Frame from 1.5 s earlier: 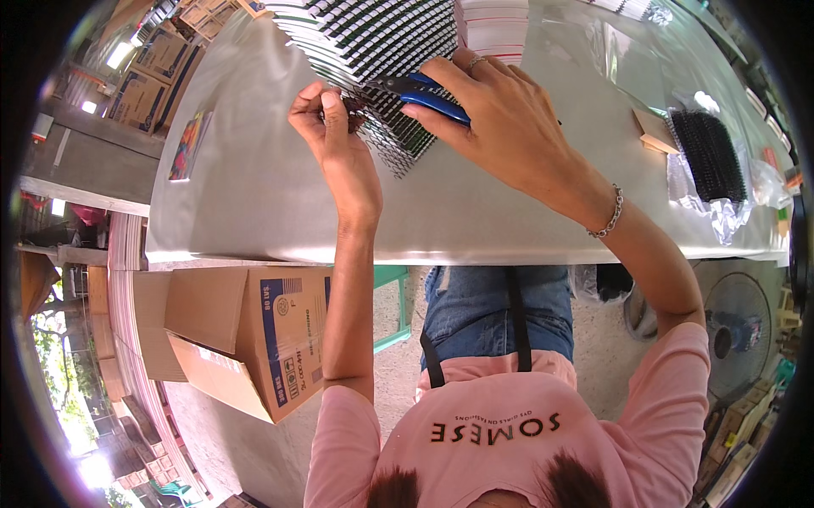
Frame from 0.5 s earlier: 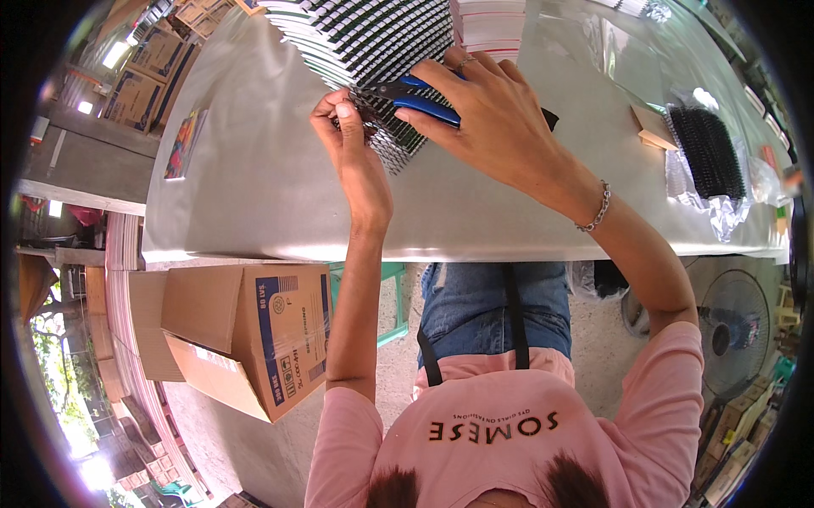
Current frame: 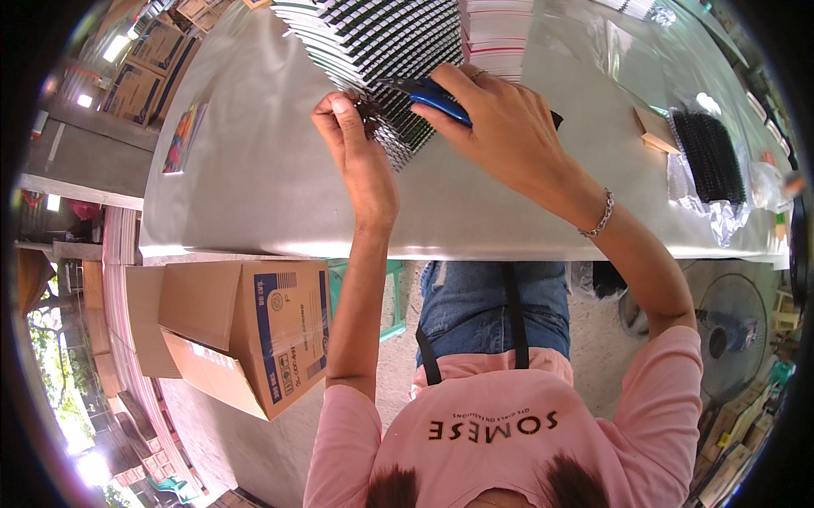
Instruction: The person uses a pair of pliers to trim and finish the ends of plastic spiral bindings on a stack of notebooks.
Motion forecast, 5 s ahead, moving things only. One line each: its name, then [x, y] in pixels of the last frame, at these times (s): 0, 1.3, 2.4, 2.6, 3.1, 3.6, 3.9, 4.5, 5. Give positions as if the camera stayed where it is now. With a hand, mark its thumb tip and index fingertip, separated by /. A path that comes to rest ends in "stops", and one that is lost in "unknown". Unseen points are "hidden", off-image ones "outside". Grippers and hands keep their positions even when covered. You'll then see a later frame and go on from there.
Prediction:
blue-handled cutting pliers: [424, 94] [419, 109] [418, 114] [423, 118] [420, 116] [436, 120] [427, 122] [437, 126] [425, 128]
bunch of black spiral coil offcuts: [366, 118] [353, 125] [358, 127] [352, 129] [362, 133] [378, 138] [368, 140] [382, 141] [371, 143]
left hand: [335, 101]/[345, 92] [360, 110]/[358, 97] [372, 112]/[364, 102] [362, 114]/[361, 104] [376, 119]/[371, 107] [352, 121]/[355, 111] [379, 126]/[372, 114] [362, 126]/[363, 116] [388, 133]/[376, 120]
right hand: [420, 118]/[441, 90] [411, 130]/[427, 87] [413, 134]/[431, 99] [415, 135]/[436, 107] [418, 135]/[432, 99] [430, 140]/[448, 106] [422, 143]/[434, 104] [430, 143]/[449, 117] [423, 146]/[437, 113]

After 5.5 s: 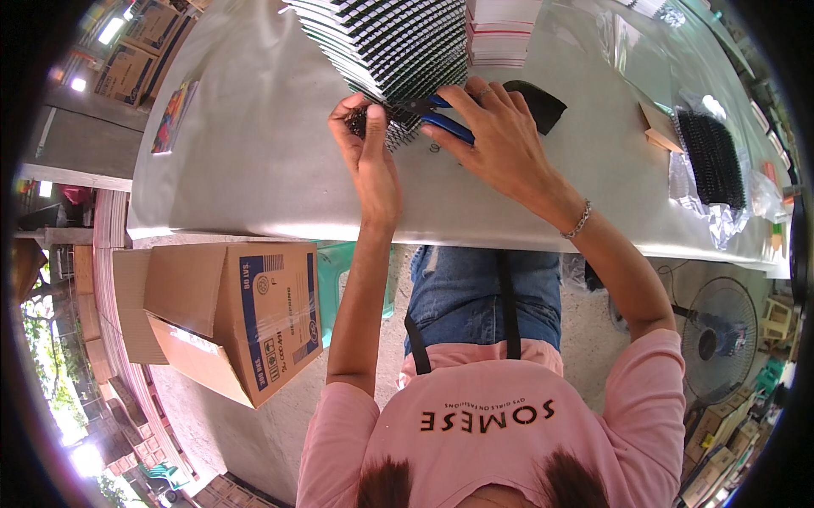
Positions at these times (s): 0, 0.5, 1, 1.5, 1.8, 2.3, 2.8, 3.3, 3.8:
blue-handled cutting pliers: [432, 112] [430, 112] [425, 114] [436, 115] [426, 119] [443, 123] [444, 121] [441, 127] [429, 128]
bunch of black spiral coil offcuts: [357, 122] [368, 124] [368, 125] [364, 128] [370, 130] [362, 136] [375, 135] stops
left hand: [372, 106]/[363, 95] [388, 115]/[377, 101] [388, 114]/[378, 102] [376, 116]/[366, 103] [392, 120]/[379, 107] [371, 119]/[365, 107] [395, 126]/[383, 114] stops
right hand: [428, 132]/[445, 96] [425, 133]/[439, 94] [421, 132]/[436, 101] [433, 134]/[449, 100] [423, 137]/[438, 104] [435, 140]/[452, 111] [438, 139]/[451, 104] [432, 146]/[447, 108] [420, 144]/[438, 115]

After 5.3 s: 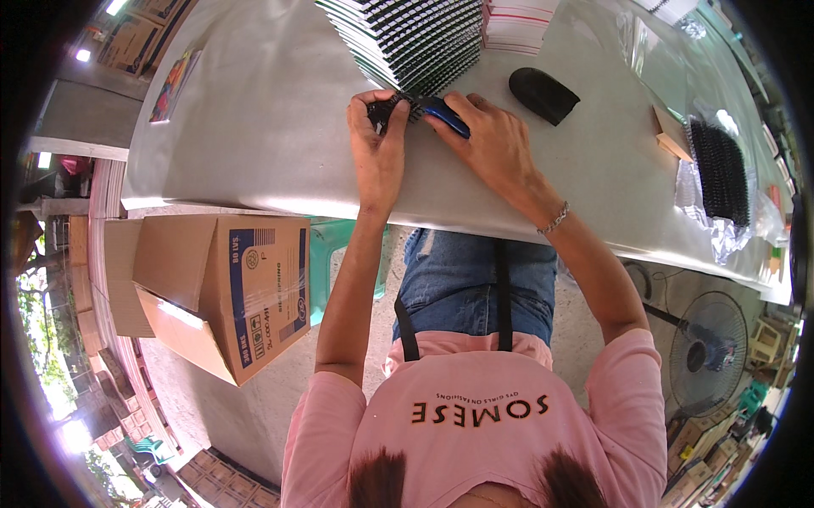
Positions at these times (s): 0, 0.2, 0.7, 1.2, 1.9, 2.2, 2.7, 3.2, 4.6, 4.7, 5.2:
blue-handled cutting pliers: [439, 112] [458, 114] [444, 114] [439, 116] [449, 115] [441, 117] [450, 119] [442, 119] [457, 116] [455, 118] [452, 121]
left hand: [401, 105]/[389, 97] [384, 105]/[374, 98] [402, 113]/[391, 100] [403, 112]/[391, 101] [408, 116]/[391, 100] [407, 116]/[395, 103] [401, 122]/[389, 104] [410, 118]/[399, 109] [416, 124]/[398, 112] stops
right hand: [430, 123]/[448, 103] [444, 127]/[464, 104] [434, 131]/[451, 99] [432, 130]/[447, 101] [442, 130]/[459, 103] [435, 129]/[450, 104] [444, 132]/[461, 108] [436, 131]/[454, 112] [449, 132]/[466, 105] [448, 133]/[464, 107] [449, 137]/[461, 110]

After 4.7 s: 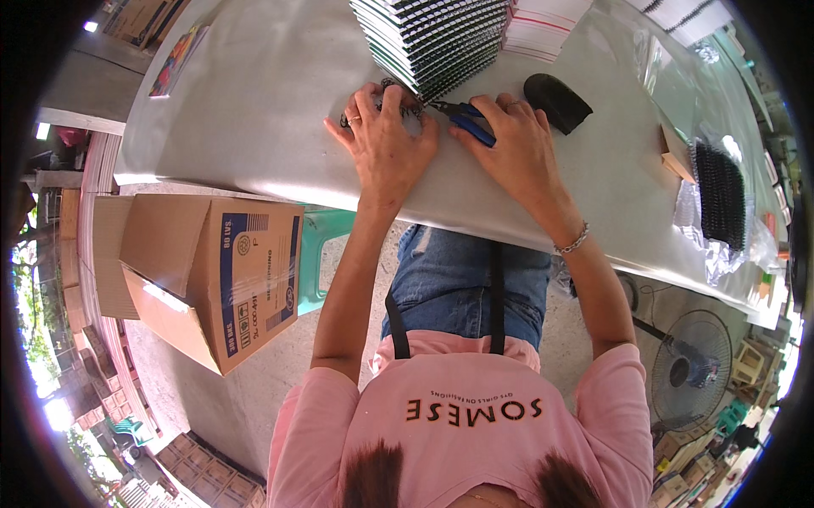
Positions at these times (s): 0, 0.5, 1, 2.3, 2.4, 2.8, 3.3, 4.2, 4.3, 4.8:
blue-handled cutting pliers: [466, 117] [462, 119] [452, 121] [604, 145] stops
bunch of black spiral coil offcuts: [385, 102] [384, 102] [384, 102] [486, 132] [483, 139] [472, 141] [534, 112] [647, 300] [631, 282] hidden
left hand: [424, 121]/[407, 105] [421, 120]/[407, 105] [425, 120]/[407, 106] [490, 142]/[482, 117] [471, 136]/[463, 102] [439, 149]/[429, 97] [448, 146]/[457, 124] [481, 162]/[486, 160] [477, 162]/[483, 160] [471, 164]/[478, 167]
right hand: [457, 131]/[475, 107] [457, 135]/[472, 109] [451, 132]/[466, 112] [490, 191]/[501, 103] [474, 184]/[482, 95] [454, 160]/[455, 122] [517, 107]/[525, 92] [665, 294]/[654, 287] [650, 278]/[634, 272] [719, 283]/[721, 280]

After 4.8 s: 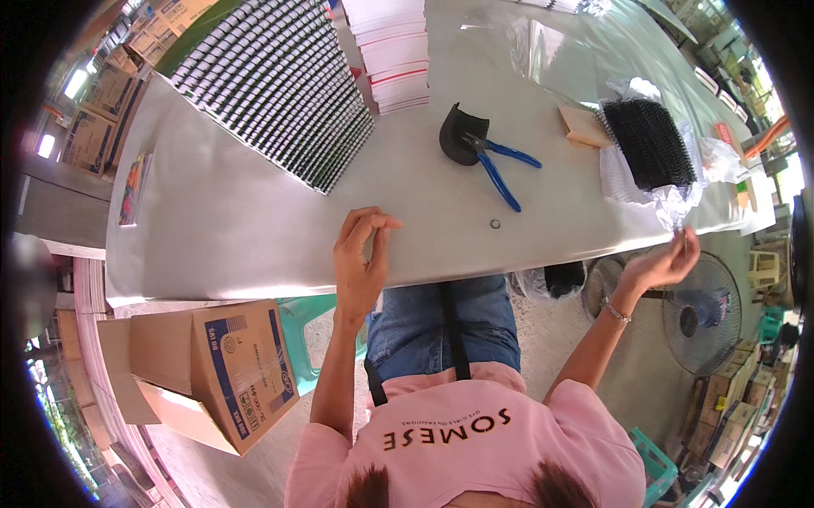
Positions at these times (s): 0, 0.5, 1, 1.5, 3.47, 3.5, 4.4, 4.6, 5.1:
blue-handled cutting pliers: [493, 159] [503, 153] [280, 94] [252, 102] [271, 123] [270, 124] [282, 126] [291, 146] [286, 134]
left hand: [384, 227]/[391, 227] [151, 172]/[148, 151] [193, 21]/[195, 23] [204, 30]/[189, 29] [196, 30]/[190, 29] stops
right hand: [682, 228]/[685, 223] [499, 174]/[520, 139] [294, 138]/[311, 50] [254, 129]/[268, 67] [281, 152]/[292, 87] [279, 150]/[290, 88] [292, 152]/[301, 91] [283, 166]/[295, 146] [295, 161]/[308, 103]

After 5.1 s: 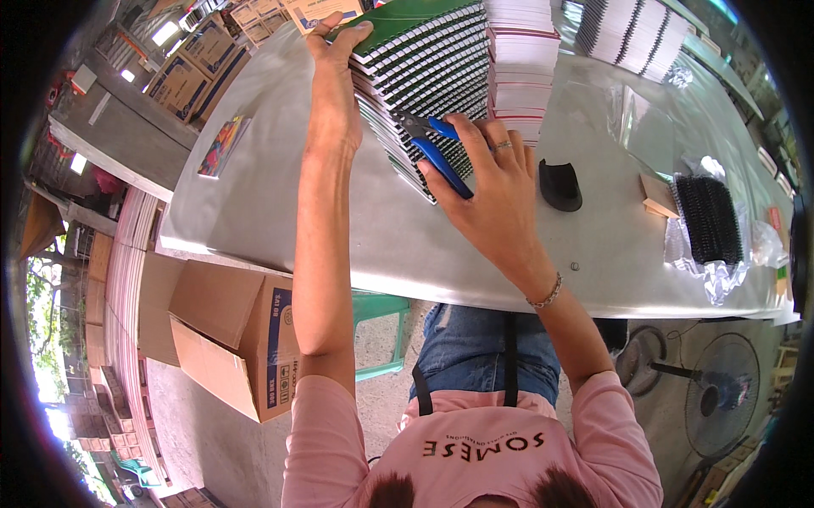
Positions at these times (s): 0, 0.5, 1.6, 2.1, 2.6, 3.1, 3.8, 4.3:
blue-handled cutting pliers: [432, 142] [441, 148] [442, 151] [439, 156] [435, 168] [434, 157] [434, 149] [443, 162]
left hand: [366, 21]/[346, 15] [386, 21]/[358, 10] [360, 22]/[348, 13] stops
right hand: [429, 167]/[455, 122] [435, 173]/[458, 125] [432, 179]/[458, 129] [431, 183]/[455, 132] [437, 175]/[431, 167] [422, 184]/[445, 134] [444, 165]/[431, 158] [434, 189]/[452, 139]

